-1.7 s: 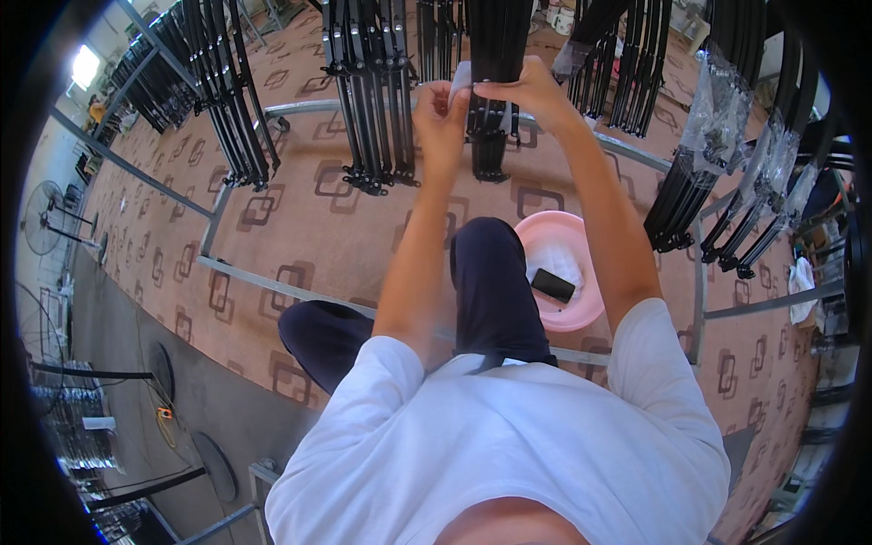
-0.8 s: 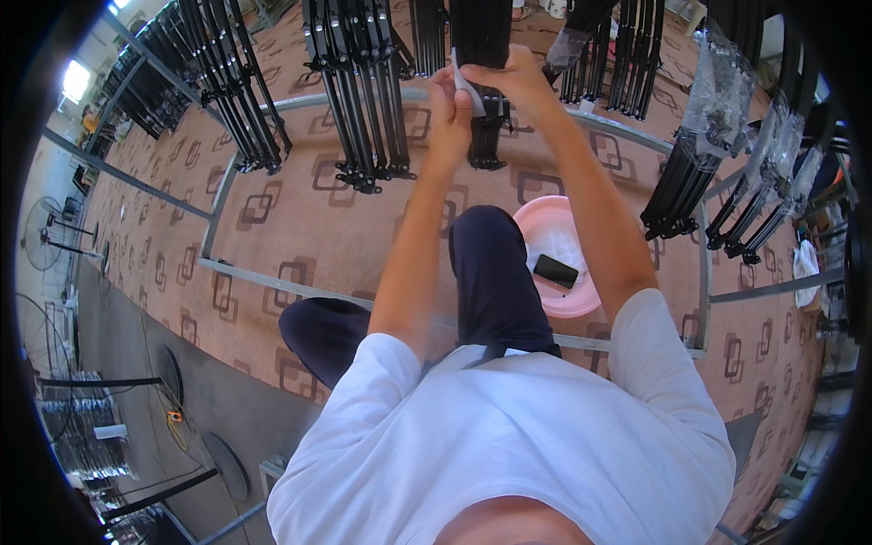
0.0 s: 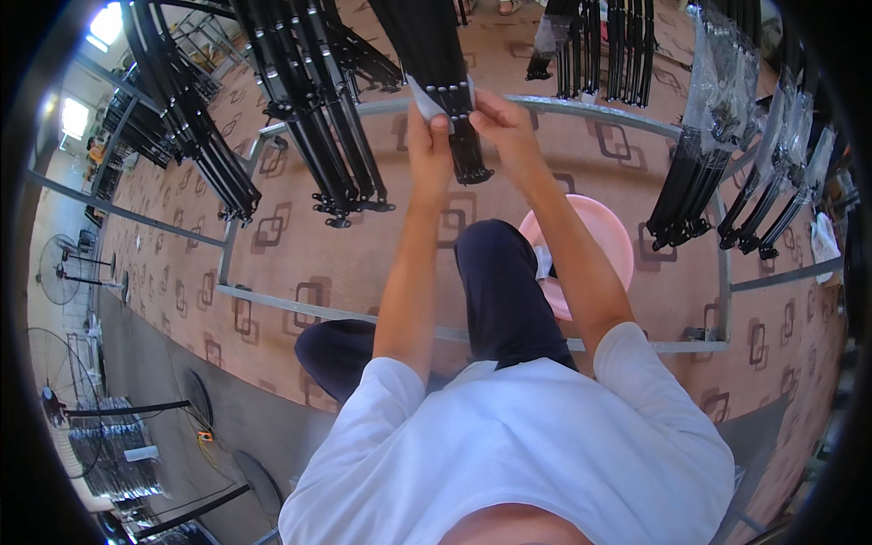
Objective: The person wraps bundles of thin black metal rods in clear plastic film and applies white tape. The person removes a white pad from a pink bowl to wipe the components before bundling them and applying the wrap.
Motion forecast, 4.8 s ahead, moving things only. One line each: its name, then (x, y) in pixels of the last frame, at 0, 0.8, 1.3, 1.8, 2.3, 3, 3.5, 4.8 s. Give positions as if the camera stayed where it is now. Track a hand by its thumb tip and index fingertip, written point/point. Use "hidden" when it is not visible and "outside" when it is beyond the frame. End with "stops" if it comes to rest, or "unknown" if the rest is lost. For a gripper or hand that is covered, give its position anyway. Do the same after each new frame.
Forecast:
bundle of black metal rods: (439, 68) (436, 104) (436, 98) (384, 77) (428, 80) (463, 28) (480, 15) outside
roll of clear plastic film: hidden (540, 256) (540, 256) (536, 268) (529, 137) (489, 125) (504, 118) (497, 123)
white pad: (426, 101) (402, 91) (399, 90) (401, 124) (405, 96) (440, 91) (456, 85) (445, 86)
left hand: (445, 114)/(434, 91) (428, 107)/(429, 108) (421, 103)/(421, 101) (425, 128)/(411, 109) (426, 118)/(435, 120) (470, 125)/(468, 110) (477, 114)/(476, 107) (471, 114)/(466, 107)
right hand: (472, 116)/(463, 89) (563, 275)/(558, 271) (536, 290)/(532, 286) (529, 268)/(544, 270) (544, 156)/(522, 120) (497, 153)/(491, 95) (516, 143)/(503, 96) (501, 148)/(501, 99)

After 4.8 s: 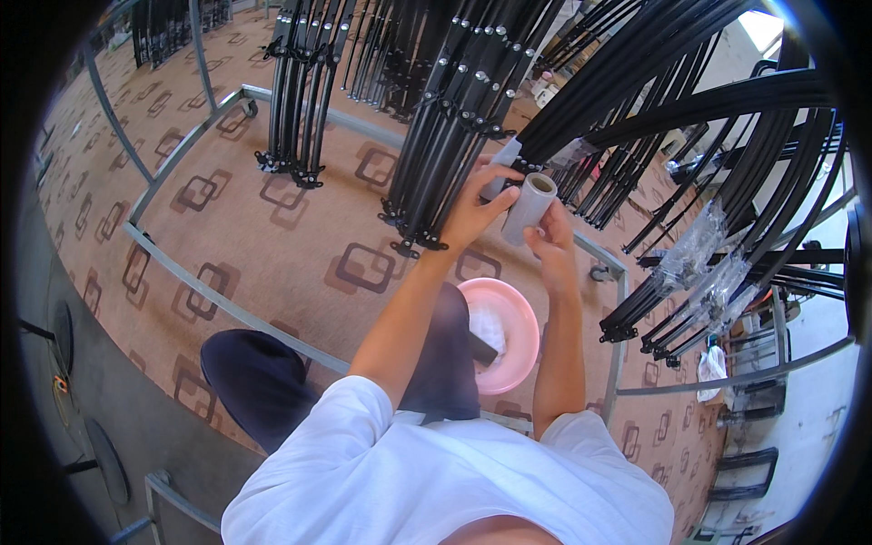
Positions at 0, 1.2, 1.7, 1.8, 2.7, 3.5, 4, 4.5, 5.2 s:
bundle of black metal rods: (572, 109) (547, 122) (555, 111) (553, 112) (547, 113) (528, 111) (538, 124) (528, 129) (530, 137)
roll of clear plastic film: (529, 208) (568, 189) (548, 169) (546, 167) (552, 170) (547, 183) (551, 138) (527, 132) (484, 124)
white pad: (504, 157) (501, 154) (503, 154) (502, 154) (508, 145) hidden hidden (494, 184) (496, 180)
left hand: (512, 191)/(511, 182) (496, 180)/(496, 177) (502, 184)/(495, 163) (499, 182)/(491, 165) (509, 147)/(507, 150) (502, 146)/(506, 146) (518, 145)/(519, 144) (503, 153)/(488, 147) (512, 156)/(494, 126)
right hand: (524, 229)/(537, 190) (540, 184)/(567, 173) (526, 161)/(559, 166) (522, 159)/(553, 164) (528, 155)/(562, 167) (522, 180)/(548, 172) (545, 146)/(544, 124) (521, 123)/(515, 100) (533, 122)/(513, 122)

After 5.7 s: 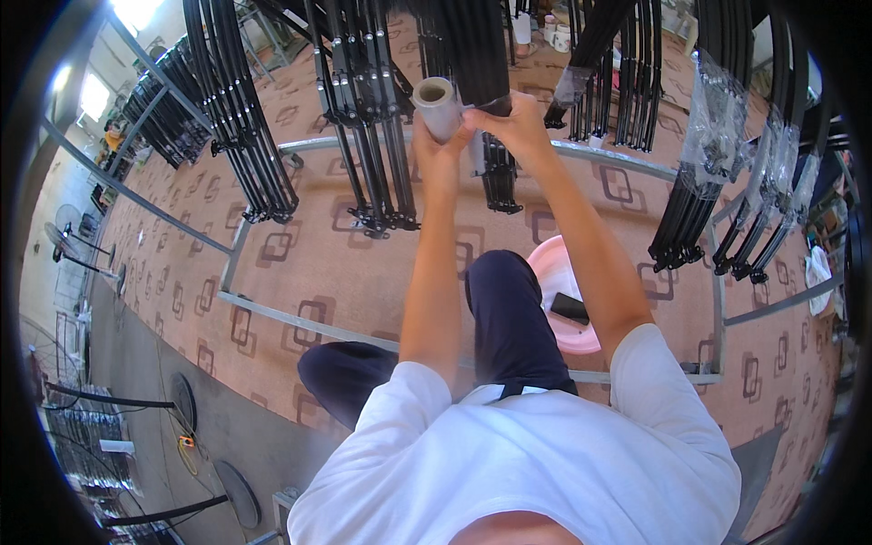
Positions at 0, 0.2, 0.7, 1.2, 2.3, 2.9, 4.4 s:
bundle of black metal rods: (484, 82) (481, 79) (493, 79) (506, 83) (484, 81) (475, 83) (479, 76)
roll of clear plastic film: (437, 109) (434, 118) (509, 143) (546, 141) (528, 93) (505, 93) (440, 115)
white pad: (476, 147) (472, 145) (483, 149) (494, 154) (479, 152) (469, 144) (473, 143)
left hand: (473, 122)/(447, 104) (471, 135)/(445, 115) (516, 170)/(491, 128) (498, 114)/(491, 106) (494, 112)/(506, 106) (449, 116)/(471, 107) (448, 135)/(459, 114)
right hand: (468, 119)/(473, 108) (469, 112)/(475, 110) (523, 111)/(521, 94) (530, 129)/(540, 108) (516, 93)/(523, 83) (478, 101)/(481, 76) (461, 160)/(495, 139)

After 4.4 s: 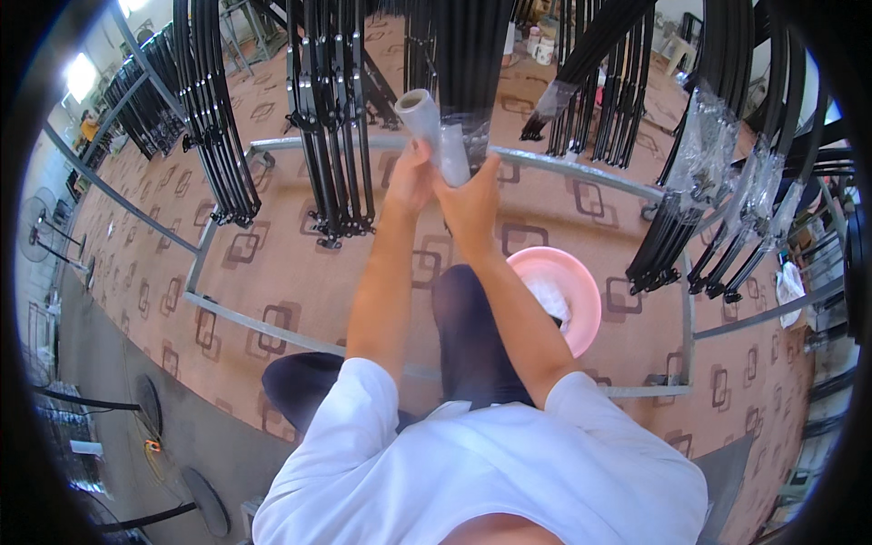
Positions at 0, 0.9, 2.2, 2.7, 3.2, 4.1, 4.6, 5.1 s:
bundle of black metal rods: (467, 84) (455, 109) (459, 129) (438, 124) (455, 122) (467, 123) (429, 73) (465, 111)
roll of clear plastic film: (422, 123) (449, 185) (487, 135) (404, 146) (408, 165) (522, 222) (474, 187) (428, 158)
white pad: (454, 154) (447, 142) (451, 154) (432, 154) (446, 152) (460, 156) (445, 154) (458, 156)
left hand: (430, 144)/(442, 122) (449, 210)/(439, 175) (450, 151)/(458, 144) (414, 148)/(424, 139) (422, 176)/(416, 152) (460, 158)/(469, 150) (425, 149)/(436, 141) (441, 176)/(428, 154)
right hand: (440, 170)/(477, 151) (460, 172)/(469, 151) (463, 150)/(460, 125) (448, 146)/(430, 144) (451, 170)/(447, 159) (493, 230)/(509, 203) (456, 140)/(451, 118) (464, 141)/(447, 140)

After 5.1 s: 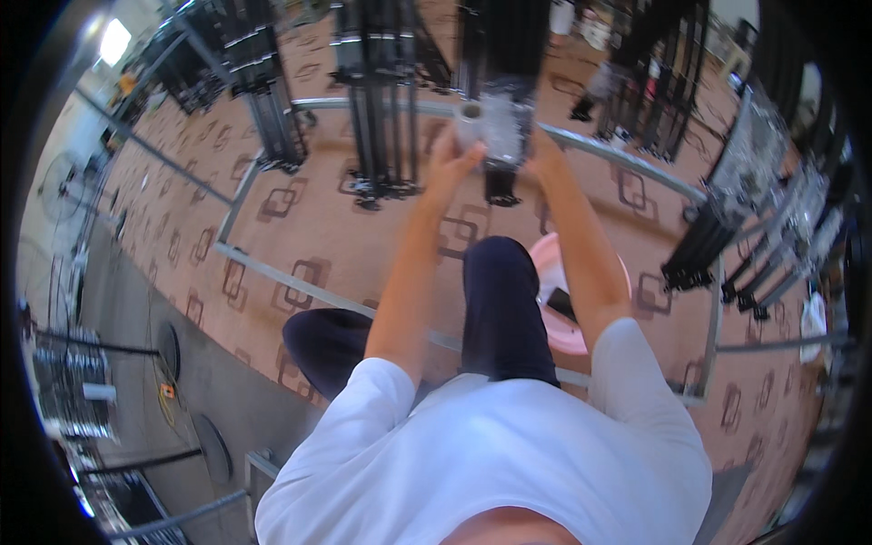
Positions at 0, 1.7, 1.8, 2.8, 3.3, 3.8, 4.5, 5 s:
bundle of black metal rods: (510, 82) (512, 86) (512, 88) (549, 92) (562, 94) (557, 89) (574, 85) (577, 86)
roll of clear plastic film: (469, 125) (463, 182) (467, 183) (537, 201) (616, 188) (571, 153) (519, 120) (509, 136)
white pad: (500, 127) (502, 126) (502, 127) (536, 130) (548, 134) (527, 136) (563, 113) (566, 114)
left hand: (481, 145)/(470, 122) (485, 190)/(471, 155) (489, 193)/(473, 156) (527, 215)/(518, 171) (543, 180)/(560, 141) (526, 178)/(510, 129) (527, 139)/(502, 102) (537, 160)/(530, 113)
right hand: (507, 112)/(490, 110) (498, 164)/(502, 142) (498, 163)/(503, 142) (515, 199)/(551, 171) (595, 190)/(600, 157) (564, 116)/(543, 103) (573, 99)/(555, 96) (579, 113)/(568, 102)

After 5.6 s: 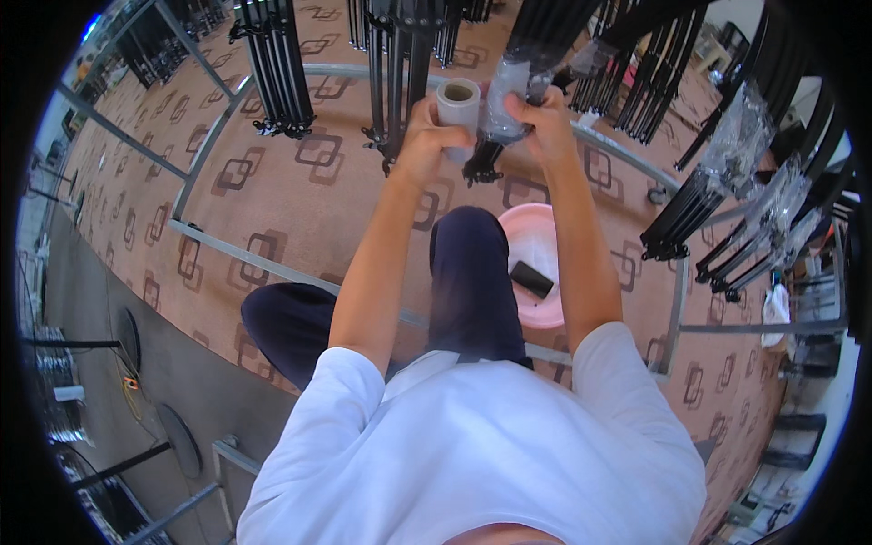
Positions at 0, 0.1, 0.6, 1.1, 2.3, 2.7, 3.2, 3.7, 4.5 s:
bundle of black metal rods: (520, 71) (522, 80) (517, 68) (514, 66) hidden hidden hidden hidden outside
roll of clear plastic film: (458, 116) (461, 121) (508, 297) (493, 229) (515, 294) (513, 286) stops
white pad: (505, 95) (506, 100) (503, 93) (503, 77) hidden hidden hidden hidden (451, 25)
white pad: hidden hidden hidden hidden hidden hidden (543, 265) (558, 240) (422, 190)
left hand: (469, 140)/(479, 92) (473, 155)/(484, 109) (502, 324)/(524, 298) (502, 230)/(505, 204) (511, 223)/(510, 217) (507, 232)/(509, 229) (526, 231)/(529, 227) (525, 235)/(528, 228) (388, 158)/(387, 157)
right hand: (505, 98)/(494, 82) (504, 101)/(493, 86) (515, 99)/(477, 97) (500, 86)/(490, 81) (511, 286)/(520, 280) (527, 270)/(530, 266) (537, 277)/(541, 268) (570, 249)/(570, 246) (440, 170)/(443, 165)

